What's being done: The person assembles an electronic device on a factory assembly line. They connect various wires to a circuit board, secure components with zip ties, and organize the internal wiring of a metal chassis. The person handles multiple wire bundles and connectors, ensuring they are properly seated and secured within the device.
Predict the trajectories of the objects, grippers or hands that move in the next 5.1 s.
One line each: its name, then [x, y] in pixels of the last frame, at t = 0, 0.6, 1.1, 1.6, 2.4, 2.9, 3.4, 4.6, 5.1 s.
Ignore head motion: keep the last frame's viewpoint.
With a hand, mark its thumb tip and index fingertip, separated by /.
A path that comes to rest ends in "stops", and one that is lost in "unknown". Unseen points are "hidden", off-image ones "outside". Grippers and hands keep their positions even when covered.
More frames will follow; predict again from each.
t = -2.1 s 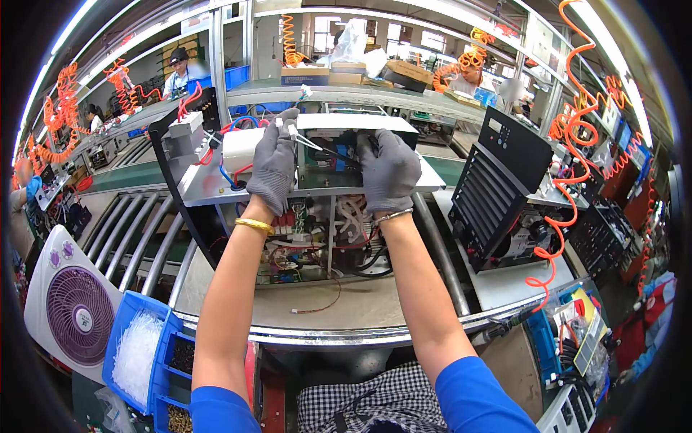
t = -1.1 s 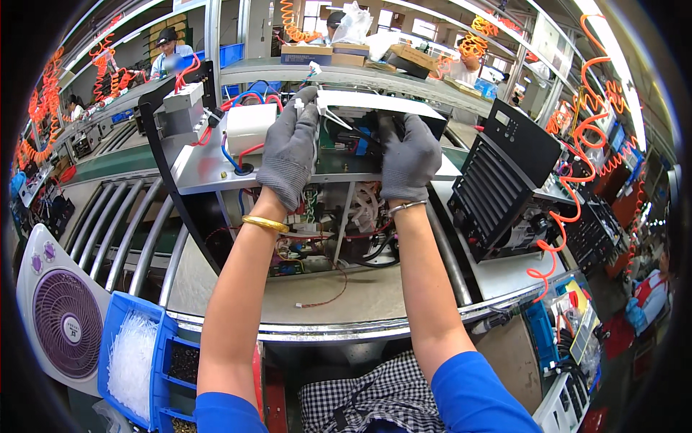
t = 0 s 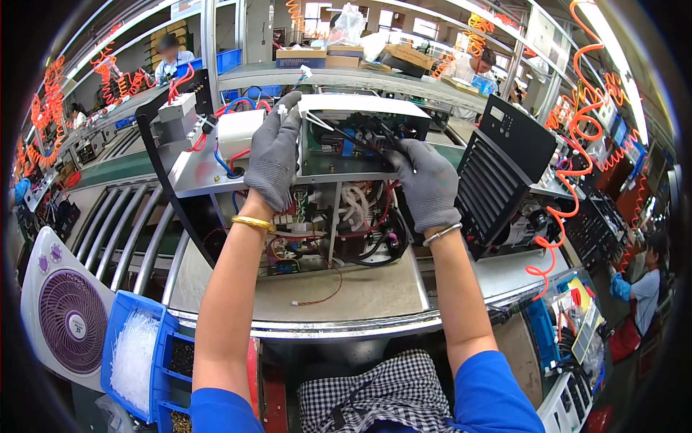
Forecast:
bunch of white zip ties: [282, 110] [279, 112] [274, 113] [275, 115] [265, 125] [266, 125] [265, 126] [179, 167] [191, 167]
black-sleeved cable with white connectors: [337, 131] [326, 124] [296, 164] [320, 174] hidden hidden hidden hidden hidden
left hand: [295, 110]/[299, 100] [294, 111]/[300, 101] [285, 113]/[292, 99] [288, 116]/[292, 98] [275, 127]/[280, 114] [272, 128]/[278, 115] [275, 128]/[281, 114] [188, 174]/[175, 169] [213, 169]/[196, 166]
right hand: [391, 153]/[399, 145] [330, 142]/[334, 105] [306, 171]/[302, 160] [332, 177]/[332, 170] [318, 172]/[311, 164] [315, 169]/[304, 161] [320, 187]/[312, 174] [394, 260]/[395, 254] [418, 266]/[417, 251]

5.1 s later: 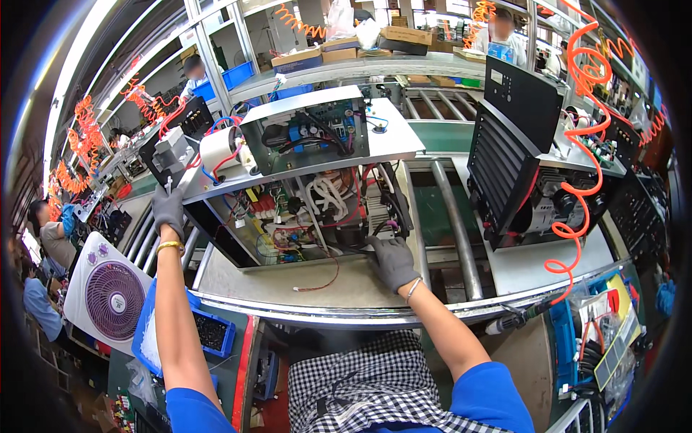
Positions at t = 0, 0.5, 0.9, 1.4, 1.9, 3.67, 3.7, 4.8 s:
open metal device chassis: [294, 179] [315, 182] [317, 182] [337, 197] [344, 209] [308, 177] stops
bunch of white zip ties: [169, 186] [193, 185] [209, 186] [223, 173] hidden [338, 230] [335, 229] [320, 158]
red-black twisted wire with white connector: [329, 284] [329, 284] [329, 284] [329, 284] [329, 284] [357, 198] [354, 197] hidden
left hand: [181, 186]/[175, 184] [199, 184]/[195, 183] [212, 184]/[207, 184] [227, 182]/[217, 181] [224, 182]/[211, 173] [333, 234]/[333, 222] [332, 234]/[332, 221] [304, 166]/[314, 154]
right hand: [373, 256]/[370, 240] [392, 252]/[392, 236] [345, 241]/[355, 230] [342, 208]/[349, 198] [328, 195]/[328, 201] [329, 185]/[329, 192] [326, 181]/[326, 191] [323, 175]/[321, 177]

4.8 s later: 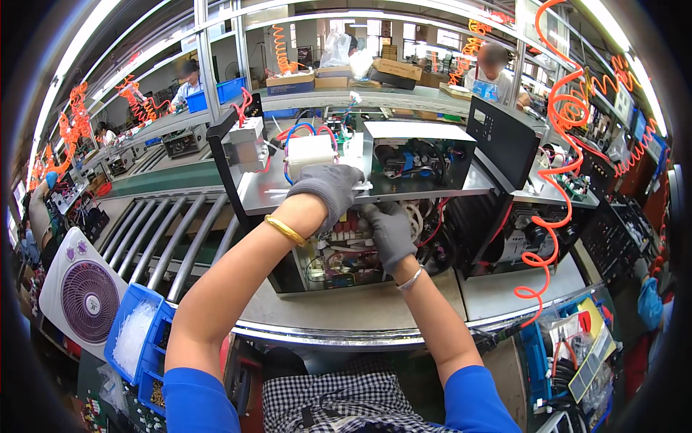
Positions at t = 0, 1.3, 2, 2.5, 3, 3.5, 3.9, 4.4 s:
bunch of white zip ties: [362, 185] [301, 102] [331, 141] [359, 174] [356, 180] stops
left hand: [346, 191]/[352, 179] [307, 112]/[294, 92] [337, 148]/[338, 134] [353, 178]/[355, 167] [350, 184]/[354, 173] [346, 182]/[352, 175] stops
right hand: [363, 203]/[359, 204] [323, 248]/[310, 235] [391, 226]/[388, 220] [382, 218]/[376, 213] [355, 205]/[354, 207] [357, 203]/[357, 201] [357, 203]/[352, 204] [363, 204]/[357, 200]

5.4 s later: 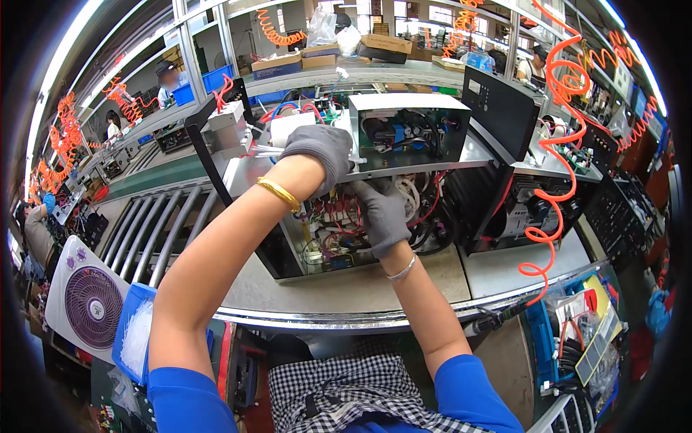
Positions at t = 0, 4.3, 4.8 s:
red-black twisted wire with white connector: hidden [350, 195] [350, 210]
right hand: [356, 182]/[354, 175] [353, 188]/[367, 184] [352, 187]/[351, 193]

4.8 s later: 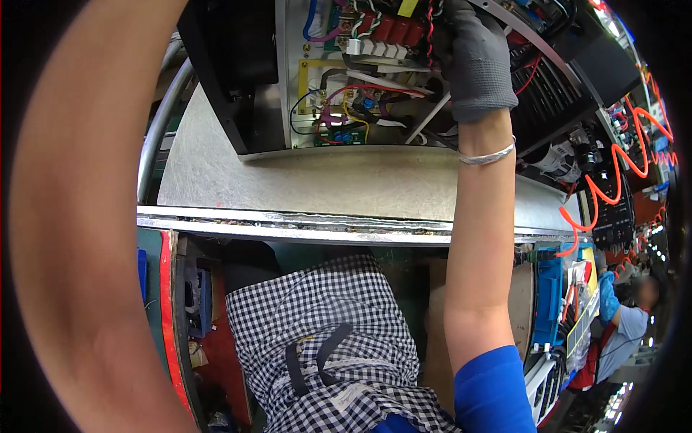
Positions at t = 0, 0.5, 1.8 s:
red-black twisted wire with white connector: [430, 32] [433, 22] [433, 17]
black-white twisted wire with white connector: [355, 44] [355, 44] outside
right hand: outside/[443, 5] [460, 2]/[451, 11] outside

